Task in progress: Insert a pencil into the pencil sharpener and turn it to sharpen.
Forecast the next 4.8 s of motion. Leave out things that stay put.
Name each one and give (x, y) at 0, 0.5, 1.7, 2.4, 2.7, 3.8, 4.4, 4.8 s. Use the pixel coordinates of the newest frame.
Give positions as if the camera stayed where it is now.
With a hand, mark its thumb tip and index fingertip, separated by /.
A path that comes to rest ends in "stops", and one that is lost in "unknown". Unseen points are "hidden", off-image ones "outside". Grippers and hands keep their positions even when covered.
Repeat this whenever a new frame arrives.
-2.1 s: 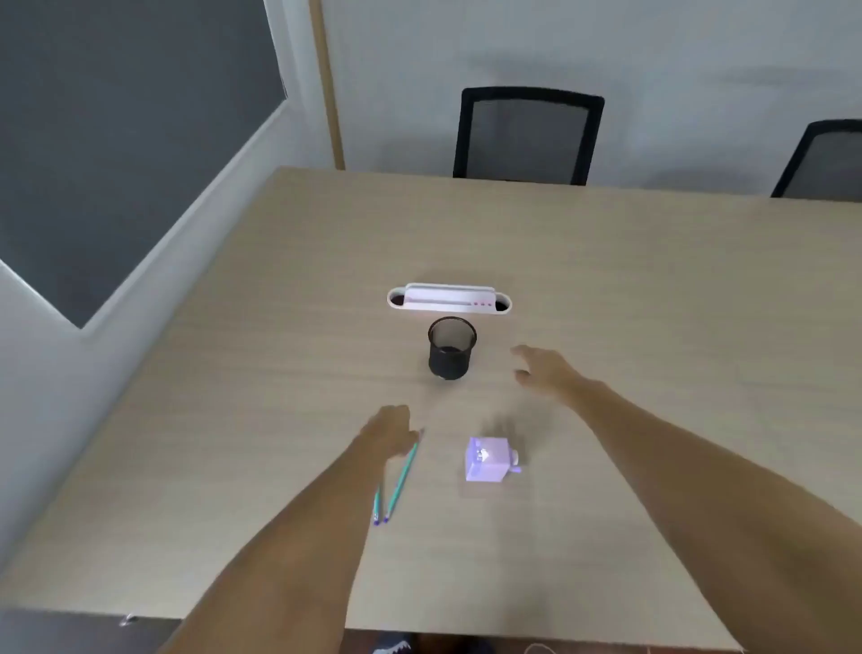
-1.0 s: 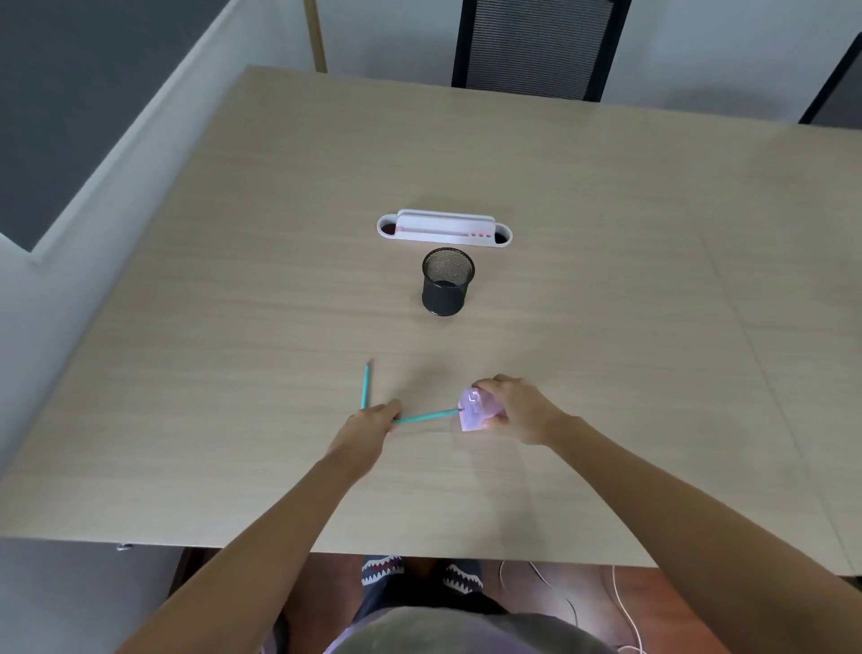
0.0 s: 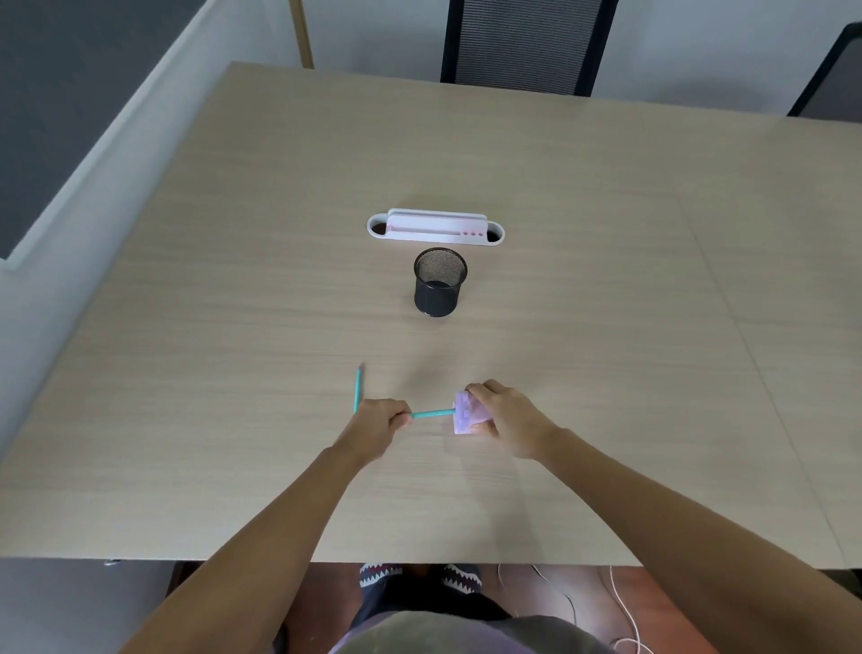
left hand: (403, 415)/(405, 427) (419, 415)/(419, 392) (462, 423)/(465, 400) (460, 426)/(467, 403) (461, 427)/(469, 409) (457, 432)/(468, 406) stops
right hand: (478, 422)/(469, 395) (496, 432)/(490, 378) (529, 441)/(514, 432) (519, 406)/(517, 412) (505, 452)/(510, 462) (519, 445)/(517, 450) (521, 413)/(517, 414) (521, 449)/(517, 457)

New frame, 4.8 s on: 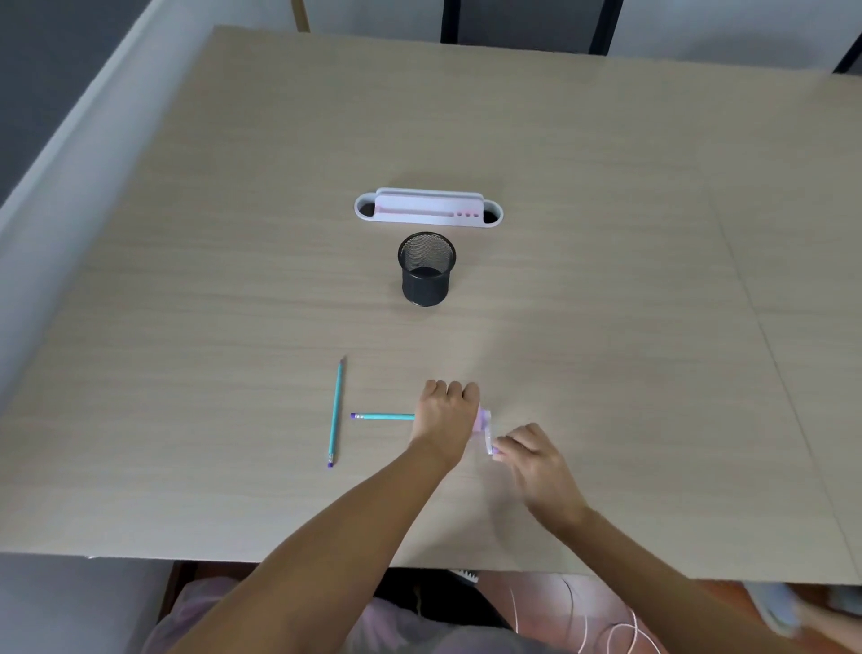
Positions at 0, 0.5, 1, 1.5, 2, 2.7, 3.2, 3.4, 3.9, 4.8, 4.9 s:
right hand: (506, 454)/(501, 461) (502, 459)/(500, 465) (499, 456)/(498, 463) (499, 458)/(496, 462) (498, 460)/(494, 466) (511, 451)/(506, 458) (505, 448)/(501, 456) (509, 402)/(507, 399) (511, 396)/(507, 396) (509, 458)/(507, 466) (514, 436)/(511, 439)

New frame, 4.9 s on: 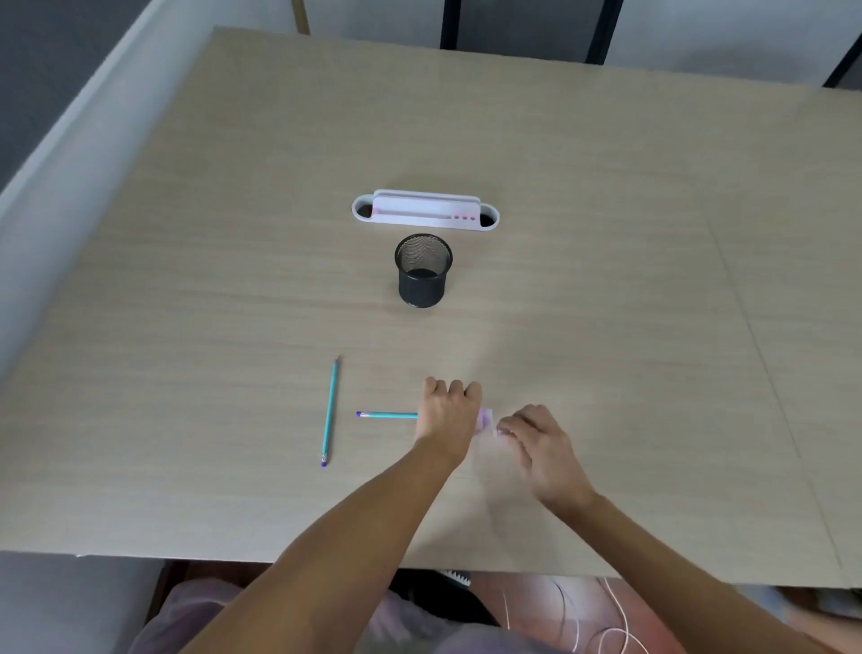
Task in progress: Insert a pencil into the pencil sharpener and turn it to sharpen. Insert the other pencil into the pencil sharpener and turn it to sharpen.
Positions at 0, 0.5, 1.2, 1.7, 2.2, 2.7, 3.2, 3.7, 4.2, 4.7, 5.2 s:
teal pencil with purple eraser: (405, 415) (405, 416) (407, 413) (417, 416) (414, 416) (374, 414) (284, 411) (297, 406) stops
teal pencil with purple eraser: (331, 411) (331, 411) (331, 411) (331, 411) (331, 411) (331, 411) (331, 411) (331, 411) (348, 406) (386, 426) (402, 417)
left hand: (446, 430)/(458, 401) (448, 434)/(460, 400) (450, 430)/(459, 406) (420, 414)/(429, 409) (430, 416)/(421, 427) (391, 414)/(383, 423) (289, 407)/(295, 404) (304, 399)/(297, 401) (347, 407)/(336, 406) (377, 423)/(380, 425) (402, 411)/(407, 419)
right hand: (508, 437)/(504, 440) (507, 436)/(501, 441) (495, 468)/(495, 465) (457, 427)/(451, 404) (463, 433)/(455, 408) (462, 434)/(453, 408) (463, 430)/(451, 401) stops

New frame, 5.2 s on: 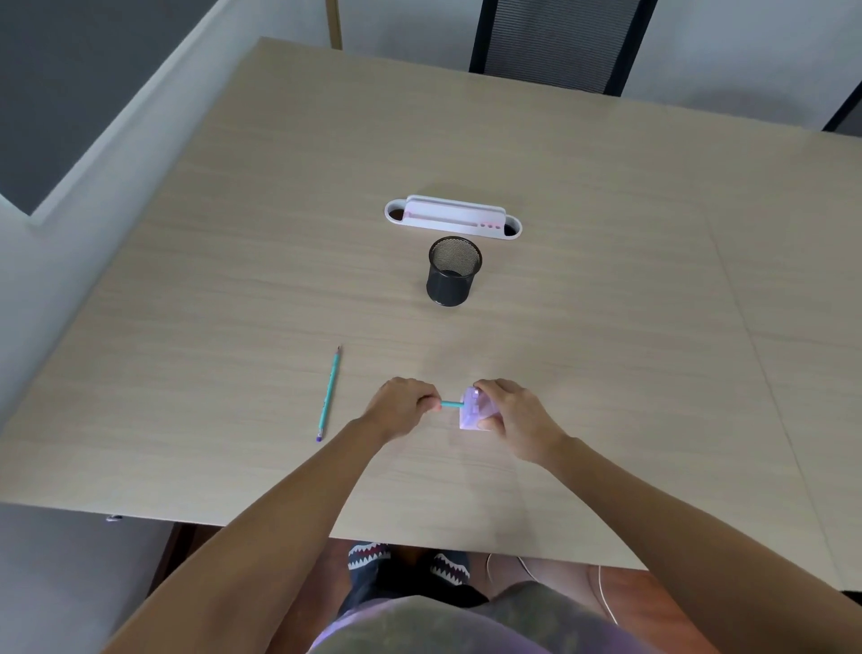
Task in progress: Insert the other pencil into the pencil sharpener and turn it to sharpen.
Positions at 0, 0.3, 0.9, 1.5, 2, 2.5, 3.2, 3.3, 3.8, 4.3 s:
left hand: (431, 398)/(435, 406) (433, 396)/(438, 407) (485, 419)/(483, 383) (481, 414)/(481, 388) (476, 423)/(486, 393) stops
right hand: (491, 416)/(479, 388) (492, 418)/(479, 391) (524, 438)/(528, 446) (522, 437)/(525, 448) (536, 387)/(534, 393) (542, 431)/(536, 437) (538, 401)/(535, 403) (530, 404)/(534, 407) (527, 406)/(534, 404) (536, 394)/(536, 396)

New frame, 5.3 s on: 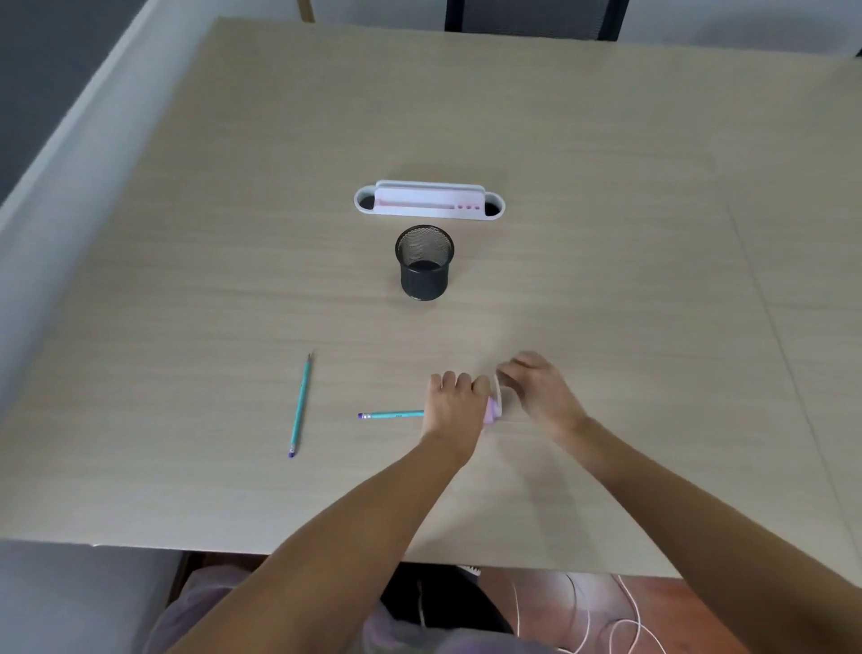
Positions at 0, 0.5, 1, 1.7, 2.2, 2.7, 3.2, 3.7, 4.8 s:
right hand: (515, 398)/(513, 396) (515, 391)/(513, 393) (522, 411)/(518, 411) (512, 386)/(515, 392) (525, 404)/(520, 402) (523, 409)/(520, 415) (528, 428)/(518, 433) (525, 450)/(518, 452) (522, 426)/(528, 442)

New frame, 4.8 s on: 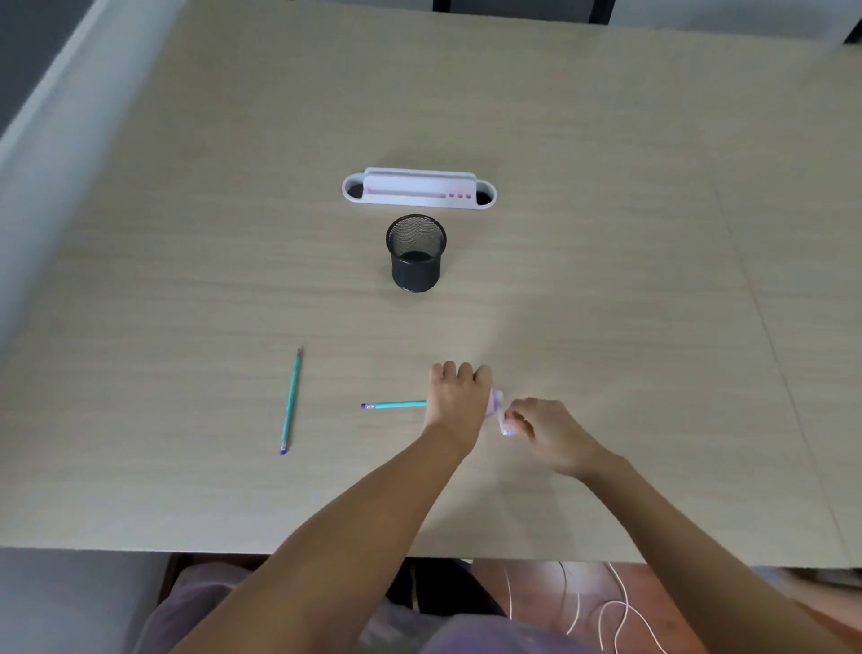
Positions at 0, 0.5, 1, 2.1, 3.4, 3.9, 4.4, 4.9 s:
left hand: (456, 410)/(470, 384) (456, 414)/(471, 383) (453, 412)/(470, 385) (460, 412)/(473, 385) (462, 408)/(477, 381) (468, 411)/(474, 392) (469, 407)/(476, 375) (433, 390)/(443, 392)
right hand: (516, 418)/(523, 434) (529, 407)/(519, 410) (512, 442)/(509, 446) (526, 401)/(515, 412) (527, 395)/(525, 402) (528, 427)/(508, 440) (511, 421)/(514, 410) (477, 413)/(467, 382)

